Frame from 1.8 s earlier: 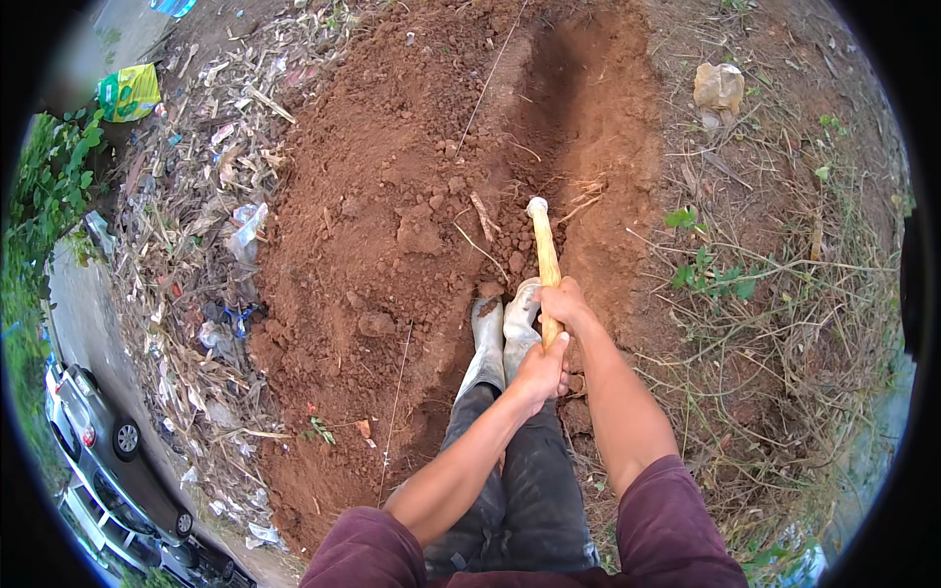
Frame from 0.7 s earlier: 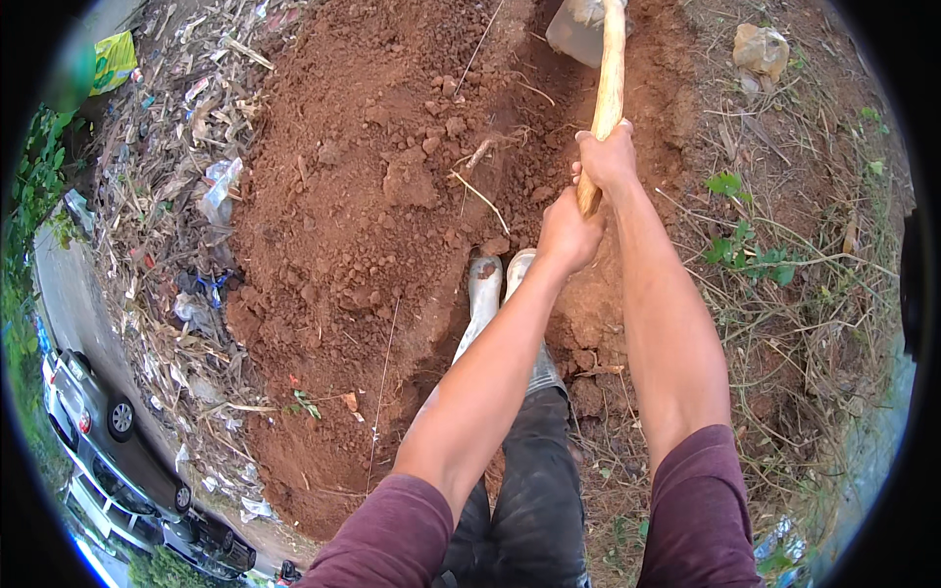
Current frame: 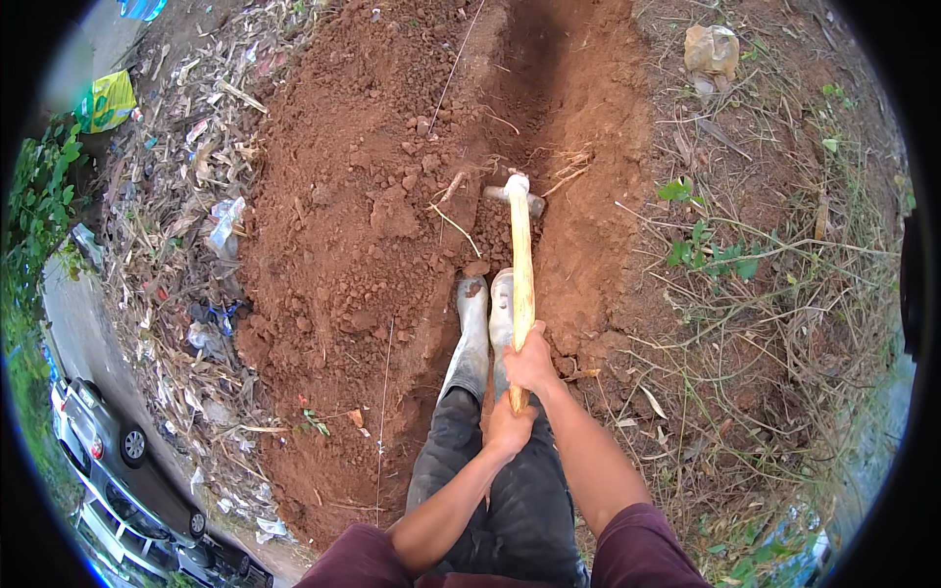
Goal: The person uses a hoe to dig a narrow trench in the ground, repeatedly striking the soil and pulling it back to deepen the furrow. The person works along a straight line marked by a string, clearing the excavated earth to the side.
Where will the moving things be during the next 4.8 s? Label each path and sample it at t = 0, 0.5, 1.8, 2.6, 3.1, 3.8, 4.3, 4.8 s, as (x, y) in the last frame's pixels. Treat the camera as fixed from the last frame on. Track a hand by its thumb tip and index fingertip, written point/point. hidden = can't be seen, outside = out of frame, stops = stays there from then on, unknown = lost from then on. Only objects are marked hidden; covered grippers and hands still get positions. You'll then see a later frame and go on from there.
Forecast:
wooden-handled hoe: (522, 265) (519, 265) (569, 178) (543, 201) (638, 74) (611, 78) (653, 83) (618, 120)
left hand: (534, 406)/(528, 396) (542, 372)/(534, 369) (549, 310)/(537, 296) (554, 352)/(546, 342) (562, 213)/(558, 201) (563, 236)/(561, 225) (580, 226)/(578, 214) (581, 279)/(574, 263)
right hand: (511, 344)/(532, 329) (499, 301)/(509, 297) (536, 256)/(549, 251) (529, 280)/(544, 275) (577, 135)/(590, 129) (558, 161)/(573, 156) (592, 148)/(605, 141) (575, 198)/(591, 191)

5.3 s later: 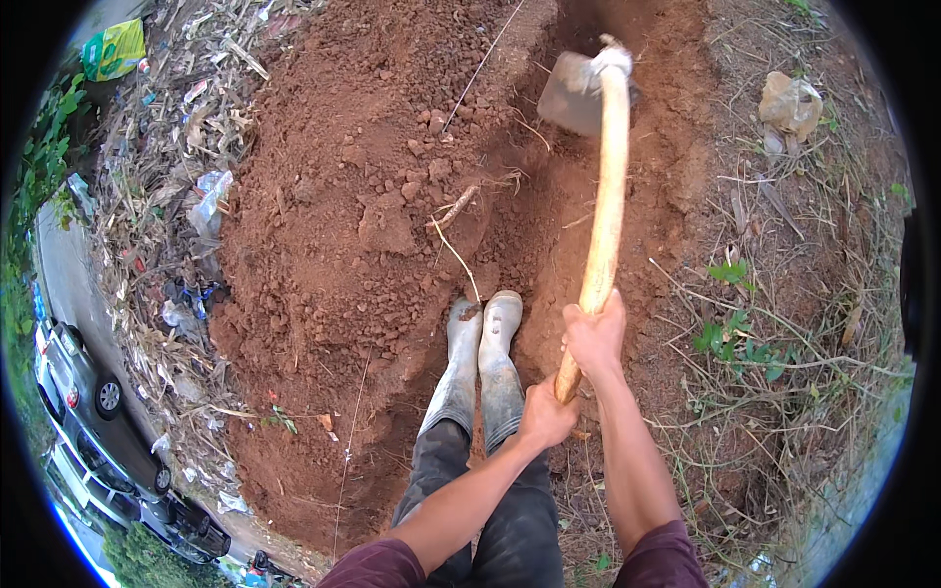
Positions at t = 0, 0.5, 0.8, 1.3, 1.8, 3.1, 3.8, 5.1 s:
wooden-handled hoe: (609, 206) (593, 232) (711, 130) (676, 187) (580, 287) (598, 275) (623, 260) (592, 254)
left hand: (577, 388)/(574, 368) (564, 396)/(561, 379) (597, 313)/(596, 292) (557, 403)/(555, 377) (520, 472)/(514, 453) (515, 473)/(513, 451) (520, 456)/(520, 432) (536, 447)/(534, 425)
right hand: (573, 297)/(591, 289) (563, 306)/(575, 298) (626, 215)/(642, 210) (576, 315)/(599, 297) (521, 397)/(539, 383) (518, 399)/(540, 389) (551, 355)/(575, 338) (546, 345)/(567, 327)

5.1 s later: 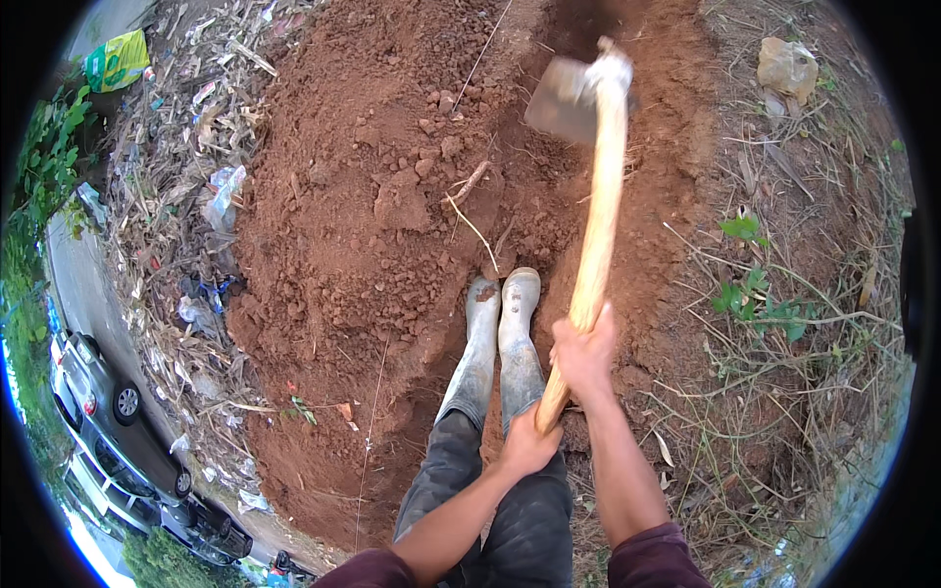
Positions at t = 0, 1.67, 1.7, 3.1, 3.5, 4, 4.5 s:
wooden-handled hoe: (601, 220) (555, 258) (569, 259) (629, 230) (586, 253) (744, 93) (658, 227)
left hand: (557, 421)/(553, 399) (550, 432)/(547, 415) (548, 444)/(546, 423) (532, 442)/(529, 422) (553, 399)/(551, 384) (600, 302)/(603, 283) (562, 431)/(562, 411)
right hand: (561, 313)/(582, 294) (548, 322)/(566, 307) (547, 338)/(566, 319) (555, 339)/(575, 321) (561, 288)/(573, 284) (654, 168)/(667, 160) (585, 331)/(606, 313)

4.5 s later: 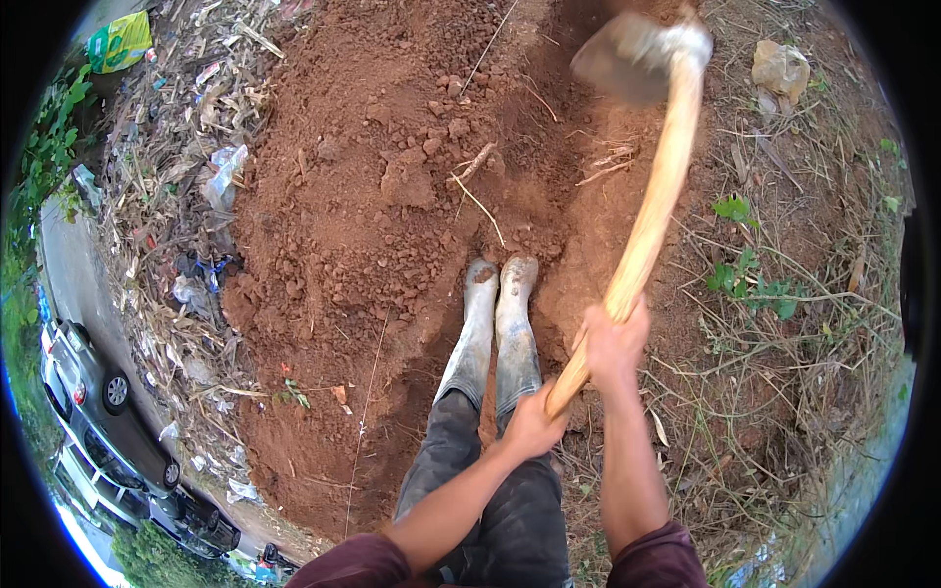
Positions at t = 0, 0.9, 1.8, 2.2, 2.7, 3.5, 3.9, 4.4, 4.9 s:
wooden-handled hoe: (657, 206) (622, 190) (606, 252) (559, 255) (653, 126) (598, 133) (570, 170) (550, 263) (571, 251)
left hand: (563, 406)/(562, 386) (540, 377)/(539, 359) (535, 434)/(534, 415) (521, 417)/(518, 401) (567, 297)/(569, 278) (582, 280)/(577, 266) (586, 321)/(583, 305) (573, 415)/(563, 409) (604, 377)/(595, 374)
right hand: (588, 302)/(607, 286) (566, 264)/(585, 252) (550, 340)/(568, 325) (525, 315)/(534, 304) (595, 180)/(608, 174) (577, 168)/(598, 166) (560, 214)/(586, 206) (531, 314)/(555, 299) (550, 268)/(557, 277)

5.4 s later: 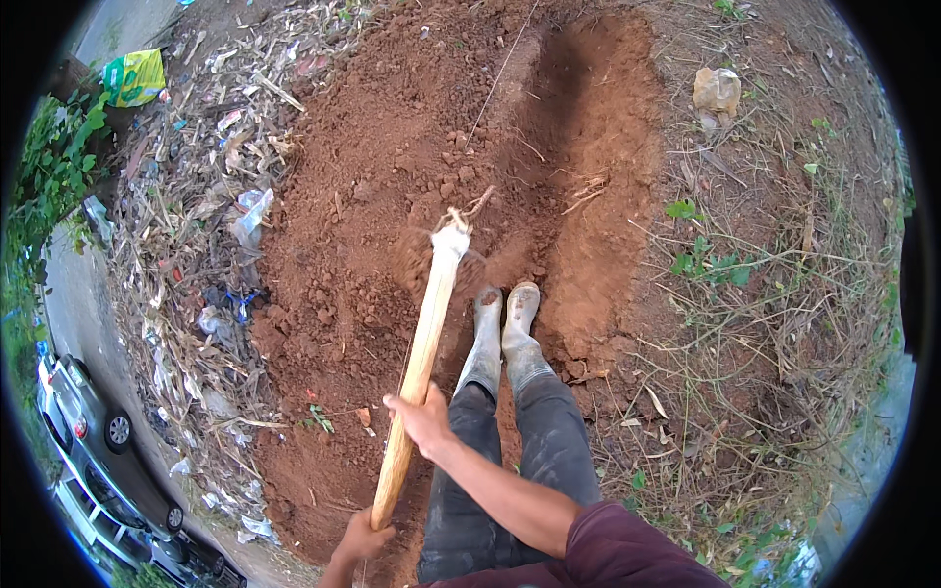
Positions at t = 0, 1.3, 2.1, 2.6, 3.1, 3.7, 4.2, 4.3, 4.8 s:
wooden-handled hoe: (426, 341) (529, 297) (530, 344) (504, 348) (376, 396) (559, 203) (525, 304) (522, 315) (497, 355)
left hand: (396, 532)/(393, 521) (546, 402)/(542, 395) (551, 425)/(549, 425) (505, 443)/(499, 435) (279, 530)/(278, 512) (538, 340)/(529, 321) (526, 425)/(521, 411) (516, 434)/(511, 420) (506, 468)/(498, 457)
right hand: (384, 390)/(399, 386) (520, 345)/(544, 325) (516, 373)/(522, 372) (497, 349)/(495, 351) (333, 417)/(345, 415) (538, 226)/(555, 225) (510, 343)/(527, 341) (506, 353)/(522, 351) (481, 394)/(504, 387)

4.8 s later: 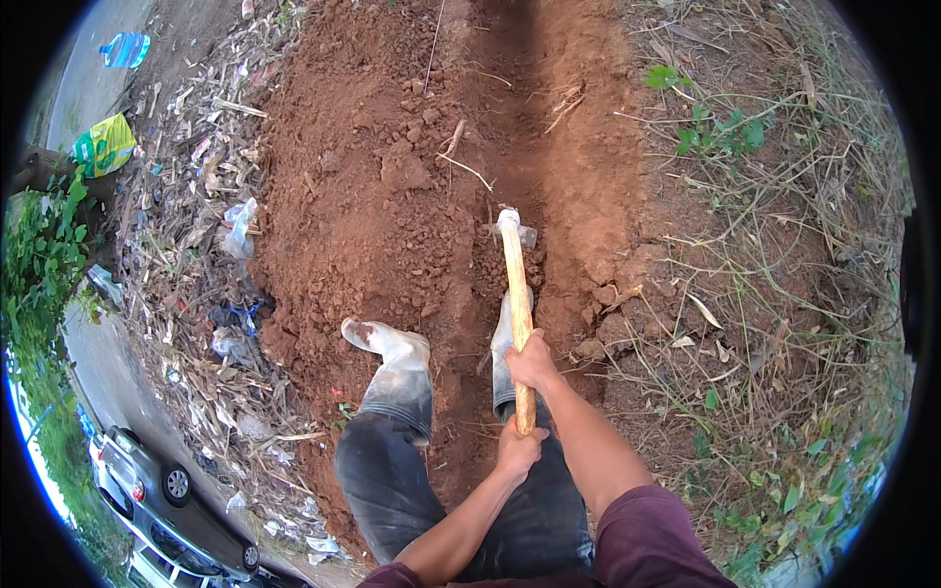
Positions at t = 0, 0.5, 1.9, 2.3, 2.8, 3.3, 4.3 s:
wooden-handled hoe: (518, 297) (466, 279) (751, 387) (793, 245) (820, 168) (831, 141) outside
left hand: (553, 426)/(543, 415) (468, 420)/(458, 412) (499, 502)/(501, 452) (578, 307)/(589, 232) (651, 205)/(615, 145) (690, 159)/(636, 114) unknown
right hand: (511, 346)/(536, 335) (459, 293)/(464, 302) (732, 324)/(724, 328) (759, 199)/(753, 211) (787, 128)/(774, 140) (798, 106)/(782, 120) (797, 2)/(794, 4)

